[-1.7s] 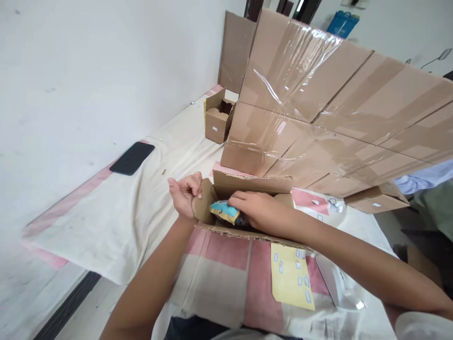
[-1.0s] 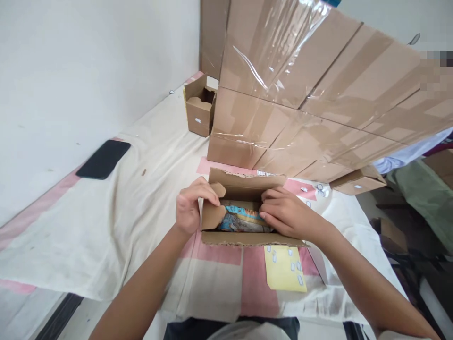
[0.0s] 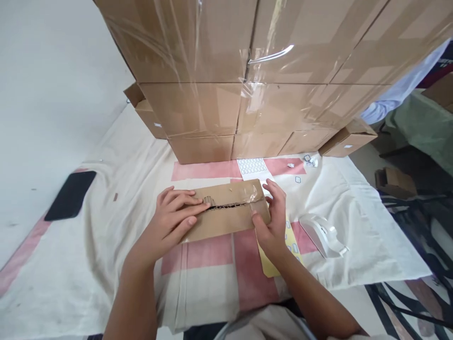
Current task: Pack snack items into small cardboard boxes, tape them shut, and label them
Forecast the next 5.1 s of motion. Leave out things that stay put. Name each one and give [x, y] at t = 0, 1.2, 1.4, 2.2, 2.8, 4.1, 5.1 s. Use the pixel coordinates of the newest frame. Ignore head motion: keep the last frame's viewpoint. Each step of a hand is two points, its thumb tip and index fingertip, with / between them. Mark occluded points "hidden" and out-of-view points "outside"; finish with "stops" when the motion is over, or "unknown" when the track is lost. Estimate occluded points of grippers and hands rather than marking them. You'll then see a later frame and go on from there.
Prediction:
long small cardboard box: [225, 210] [211, 216] stops
white tape dispenser: [323, 236] [331, 241] [326, 229] [322, 225] [320, 223] [322, 230] [305, 214]
left hand: [194, 217]/[210, 207] [324, 257]/[337, 223] [318, 239]/[331, 215] [311, 229]/[324, 212] [314, 232]/[324, 212] [311, 239]/[324, 217] [299, 222]/[315, 214]
right hand: [259, 212]/[266, 185] [331, 251]/[336, 239] [324, 240]/[342, 228] [318, 233]/[332, 227] [322, 233]/[325, 226] [338, 225]/[331, 230] unknown

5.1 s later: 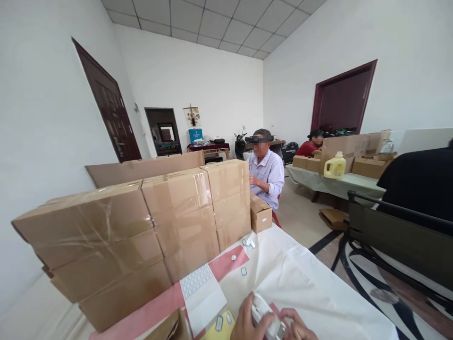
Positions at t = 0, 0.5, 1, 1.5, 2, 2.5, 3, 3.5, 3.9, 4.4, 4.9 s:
white tape dispenser: [265, 315] [270, 323] [268, 328] [269, 324] [269, 326] [270, 326] [270, 325] [271, 327] [270, 329] [269, 324] [269, 324]
left hand: [266, 335]/[271, 309] outside/[275, 316] outside/[273, 317] outside/[272, 318] outside/[271, 318] stops

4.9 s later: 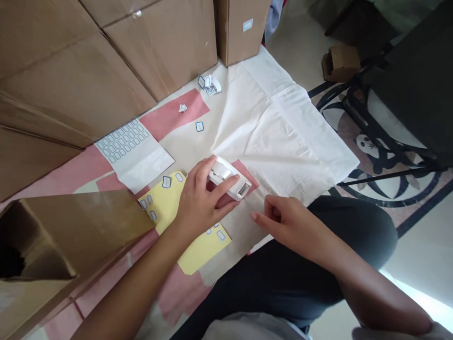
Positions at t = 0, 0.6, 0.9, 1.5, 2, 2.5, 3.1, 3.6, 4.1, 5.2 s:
left hand: [235, 200]/[236, 177] [235, 200]/[236, 177] [234, 201]/[236, 176] [235, 201]/[236, 177] [238, 199]/[245, 192] [238, 198]/[242, 195] [240, 198]/[243, 188] [242, 194]/[242, 193] [243, 194]/[239, 195] [240, 198]/[239, 187]
right hand: [250, 214]/[273, 224] [258, 204]/[256, 190] [256, 203]/[258, 194] [250, 198]/[258, 187] [250, 194]/[256, 186] [251, 195]/[257, 186] [246, 196]/[257, 191] [244, 195]/[254, 191] [247, 195]/[253, 192] [247, 196]/[247, 207]

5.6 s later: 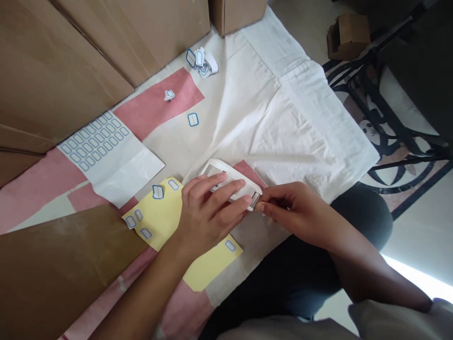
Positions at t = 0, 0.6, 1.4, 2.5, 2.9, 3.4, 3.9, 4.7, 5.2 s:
long small cardboard box: [57, 272] [57, 272] [57, 272] [57, 272] [57, 272] [57, 272] [57, 272] [57, 272] outside
strip of clear tape: hidden hidden hidden hidden hidden [260, 205] [264, 291] outside hidden
left hand: [244, 207]/[248, 201] [245, 208]/[248, 201] [244, 209]/[247, 201] [241, 207]/[248, 201] [241, 207]/[247, 202] [240, 208]/[246, 201] [209, 244]/[218, 265] unknown
right hand: [257, 207]/[257, 219] [256, 206]/[258, 219] [256, 203]/[259, 217] [254, 209]/[262, 217] [255, 204]/[263, 217] [259, 222]/[269, 232] [265, 305]/[264, 295] [227, 320]/[218, 303] [240, 243]/[231, 227]

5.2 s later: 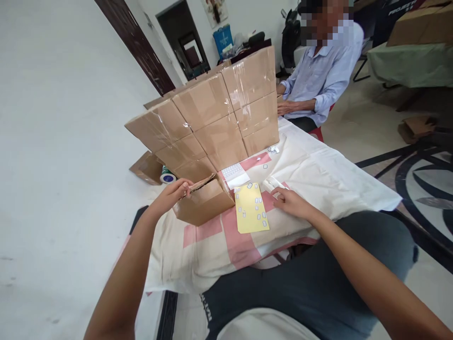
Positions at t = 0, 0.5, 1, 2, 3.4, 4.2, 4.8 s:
strip of clear tape: [189, 192] [194, 188] [198, 188] [200, 187] hidden hidden hidden
left hand: [189, 183]/[194, 187] [194, 178]/[198, 185] [191, 180]/[198, 185] [194, 183]/[200, 185] [195, 199]/[196, 199] [254, 197]/[257, 189] [256, 196]/[252, 184]
right hand: [273, 203]/[271, 199] [282, 207]/[277, 202] [218, 197]/[211, 188] [208, 196]/[203, 184] [250, 209]/[247, 208] [262, 199]/[253, 195] [257, 195]/[256, 189]

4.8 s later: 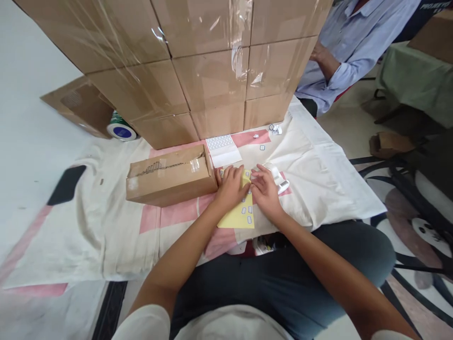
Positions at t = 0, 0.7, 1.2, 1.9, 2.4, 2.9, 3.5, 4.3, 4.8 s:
yellow label sheet: [237, 203] [243, 209] [251, 210] [256, 213] stops
left hand: [248, 183]/[245, 167] [245, 180]/[250, 169] [240, 176]/[246, 171] [248, 180]/[252, 170] [251, 184]/[255, 173] [250, 184]/[254, 174] [247, 182]/[250, 184] [247, 184]/[248, 186] [246, 185]/[246, 187]
right hand: [252, 184]/[253, 176] [252, 180]/[255, 182] [257, 178]/[258, 179] [256, 179]/[258, 182] [256, 180]/[260, 190] [256, 183]/[254, 191] [256, 187]/[250, 192] stops

